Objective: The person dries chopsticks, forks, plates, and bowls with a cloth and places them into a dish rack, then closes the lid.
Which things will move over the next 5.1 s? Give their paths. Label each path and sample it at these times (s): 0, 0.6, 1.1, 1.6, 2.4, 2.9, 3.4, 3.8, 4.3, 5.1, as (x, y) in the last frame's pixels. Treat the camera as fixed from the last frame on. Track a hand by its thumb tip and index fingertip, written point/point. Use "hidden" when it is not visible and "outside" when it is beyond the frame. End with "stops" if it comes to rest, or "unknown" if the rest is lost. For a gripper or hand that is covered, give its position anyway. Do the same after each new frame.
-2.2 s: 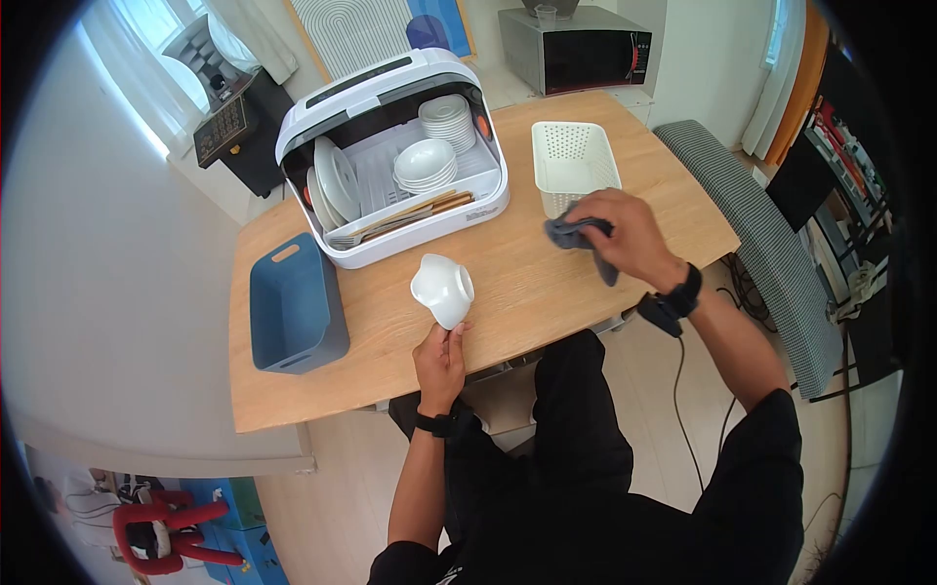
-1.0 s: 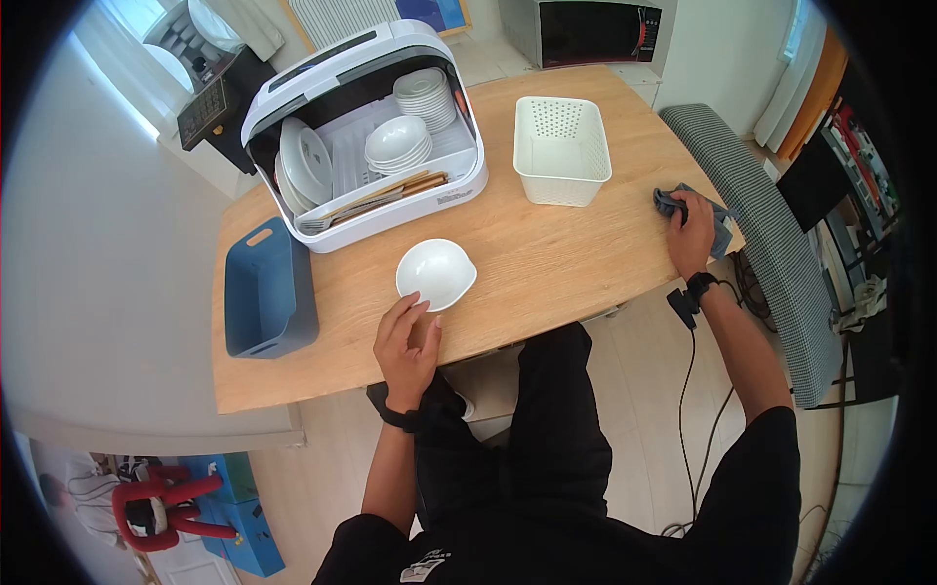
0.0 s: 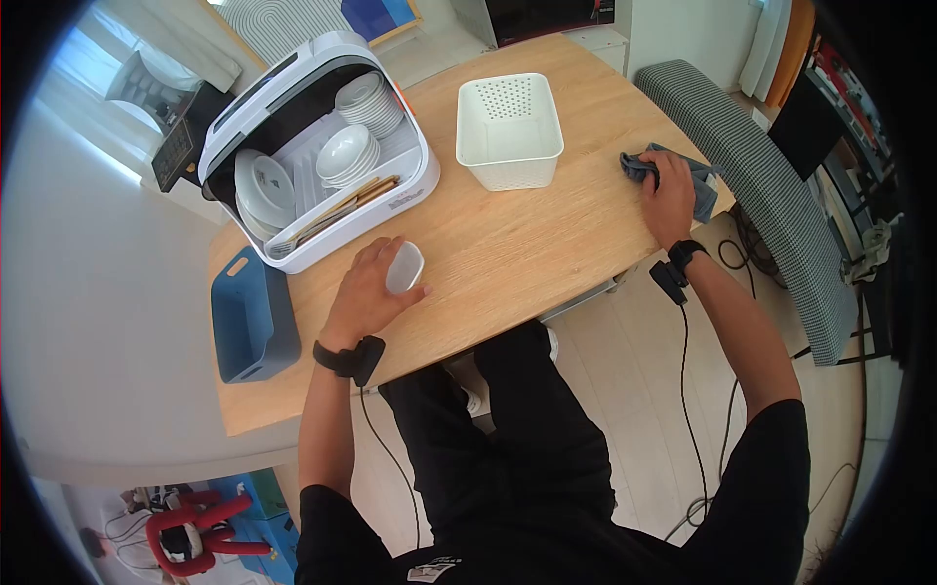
small white bowl: (400, 268) (329, 143) (345, 139) (353, 140) (364, 134) (363, 133) (357, 134) (348, 139) (343, 150) (343, 150)
tinted dish rack lid: (281, 88) (281, 88) (281, 88) (281, 88) (281, 88) (281, 88) (281, 88) (281, 88) (281, 88) (299, 144)
left hand: (425, 290)/(399, 236) (363, 153)/(326, 124) (374, 143)/(335, 126) (374, 143)/(341, 123) (381, 139)/(336, 128) (388, 134)/(335, 129) (372, 125)/(334, 127) (346, 138)/(320, 130) (285, 202)/(290, 200) (292, 193)/(284, 192)

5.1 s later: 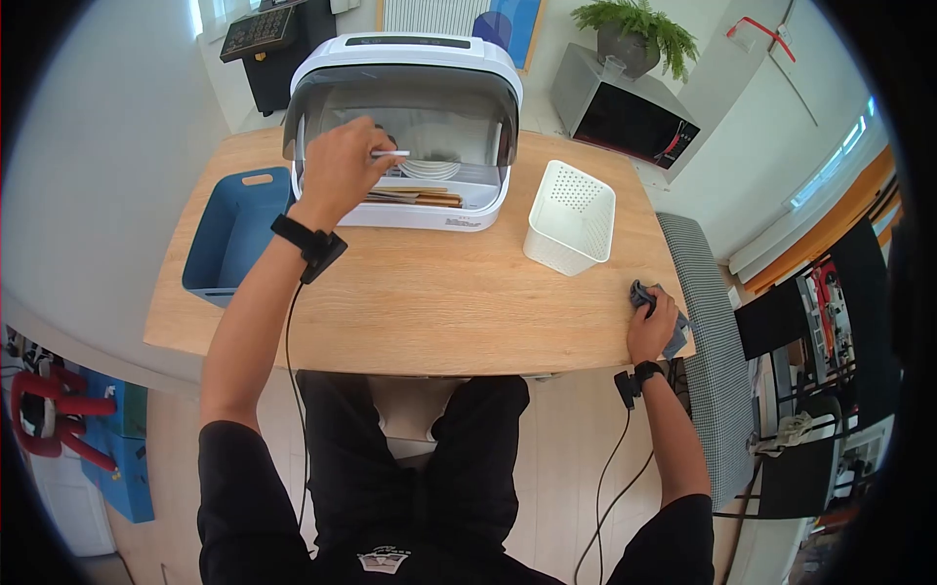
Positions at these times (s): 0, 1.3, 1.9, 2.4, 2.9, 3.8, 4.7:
tinted dish rack lid: (401, 114) (401, 137) (405, 137) (399, 123) (401, 76) (416, 69) (416, 69)
white perforated basket: (571, 216) (571, 216) (571, 216) (571, 216) (571, 216) (572, 218) (548, 251)
left hand: (397, 157)/(387, 150) (399, 213)/(388, 216) (395, 203)/(409, 220) (390, 172)/(406, 189) (390, 76)/(416, 92) (536, 247)/(543, 216) (449, 222)/(416, 237)

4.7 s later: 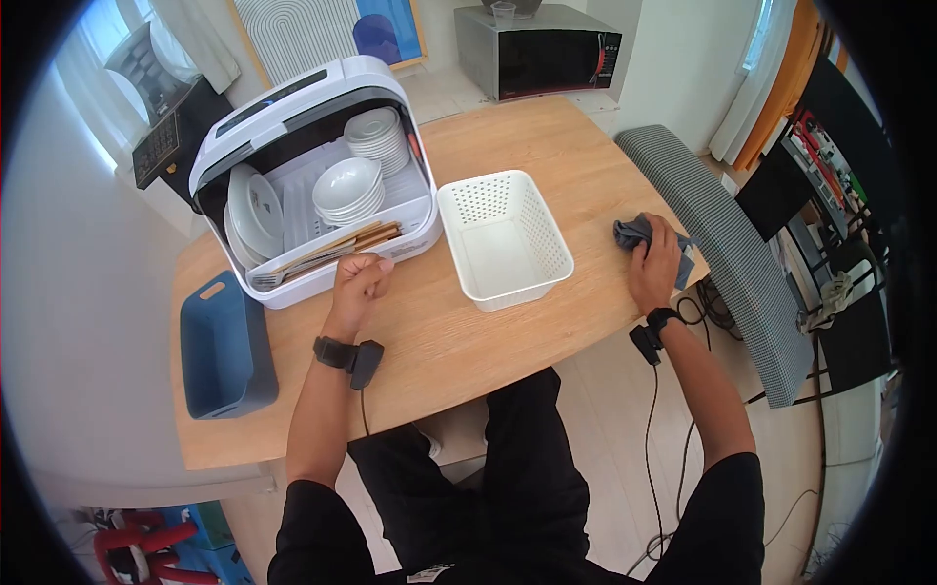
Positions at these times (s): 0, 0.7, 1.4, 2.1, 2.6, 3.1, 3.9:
left hand: (387, 260)/(362, 289) (362, 262)/(342, 282) (340, 248)/(340, 268) (350, 222)/(340, 196) (348, 208)/(346, 202) (355, 213)/(350, 204) (338, 194)/(337, 192)

